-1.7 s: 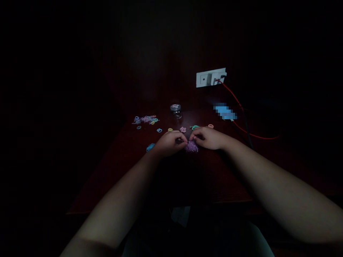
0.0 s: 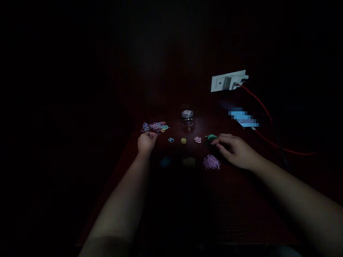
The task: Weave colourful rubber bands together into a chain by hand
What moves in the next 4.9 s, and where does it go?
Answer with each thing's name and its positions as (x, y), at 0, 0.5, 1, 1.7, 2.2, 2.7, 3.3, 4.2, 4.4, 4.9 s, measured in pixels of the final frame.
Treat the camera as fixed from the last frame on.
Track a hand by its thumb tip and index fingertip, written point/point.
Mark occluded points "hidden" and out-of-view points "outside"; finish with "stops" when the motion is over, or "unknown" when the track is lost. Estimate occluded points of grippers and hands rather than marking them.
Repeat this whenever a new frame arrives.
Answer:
small purple rubber band: (158, 135) (156, 136) (159, 135) (209, 137) (213, 140) (211, 142) stops
left hand: (157, 136)/(156, 136) (154, 137)/(155, 134) (157, 135)/(158, 133) (207, 136)/(204, 131) (212, 143)/(209, 138) (209, 144)/(207, 133) (206, 143)/(207, 140) (208, 146)/(208, 142) (207, 146)/(207, 141) (206, 146)/(207, 145)

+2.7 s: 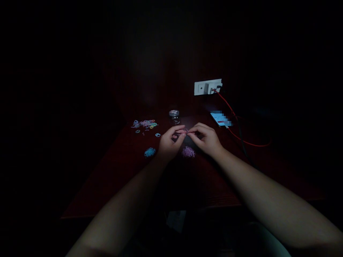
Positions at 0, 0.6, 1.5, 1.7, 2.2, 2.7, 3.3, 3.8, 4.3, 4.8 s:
small purple rubber band: (186, 133) (186, 134) (187, 134) (186, 135) (187, 135) (187, 136) (188, 138) (188, 139) (189, 142) (186, 147)
left hand: (185, 135)/(185, 126) (183, 134)/(185, 132) (184, 137)/(185, 133) (184, 137)/(184, 132) (183, 137)/(184, 136) (184, 137)/(185, 136) (186, 140)/(186, 139) (184, 139)/(184, 139) (185, 144)/(185, 146) (184, 149)/(186, 147)
right hand: (189, 134)/(188, 134) (189, 137)/(186, 135) (190, 135)/(190, 136) (190, 136)/(190, 136) (192, 135)/(191, 135) (190, 136)/(189, 137) (190, 137)/(189, 139) (191, 137)/(191, 138) (192, 138)/(191, 140) (190, 146)/(188, 147)

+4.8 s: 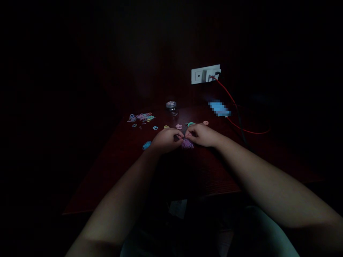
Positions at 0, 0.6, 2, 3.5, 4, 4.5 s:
small purple rubber band: hidden hidden (144, 129) (178, 130) stops
left hand: (182, 140)/(184, 139) (181, 137)/(183, 136) (144, 131)/(144, 129) (175, 131)/(175, 133) stops
right hand: (188, 137)/(187, 138) (189, 133)/(187, 135) (189, 128)/(186, 131) (181, 135)/(179, 130) (183, 133)/(182, 134) (182, 137)/(181, 131)

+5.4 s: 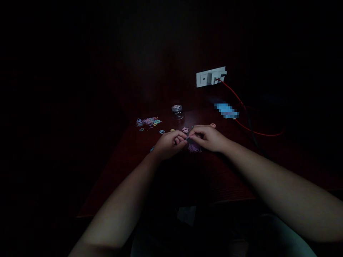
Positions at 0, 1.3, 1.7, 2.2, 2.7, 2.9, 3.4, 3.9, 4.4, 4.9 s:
left hand: (186, 141)/(186, 139) (186, 143)/(186, 145) (185, 144)/(185, 145) (186, 144)/(186, 142) (186, 144)/(185, 145) stops

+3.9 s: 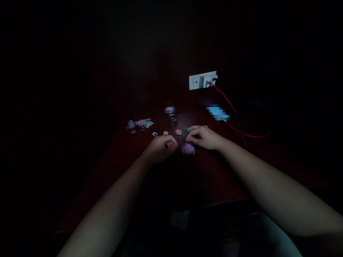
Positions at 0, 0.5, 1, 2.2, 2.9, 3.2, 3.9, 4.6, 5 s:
small pinkish-purple rubber band: hidden hidden hidden hidden (143, 130) (157, 127) (195, 134) stops
left hand: (176, 147)/(176, 148) (176, 147)/(176, 148) (176, 147)/(177, 148) (138, 134)/(138, 129) (142, 133)/(143, 130) (158, 128)/(156, 127) (192, 135)/(188, 131) stops
right hand: (189, 140)/(187, 142) (189, 142)/(186, 144) (188, 141)/(185, 143) (187, 140)/(188, 143) (190, 133)/(190, 137) (213, 114)/(209, 113) (198, 135)/(197, 134) stops

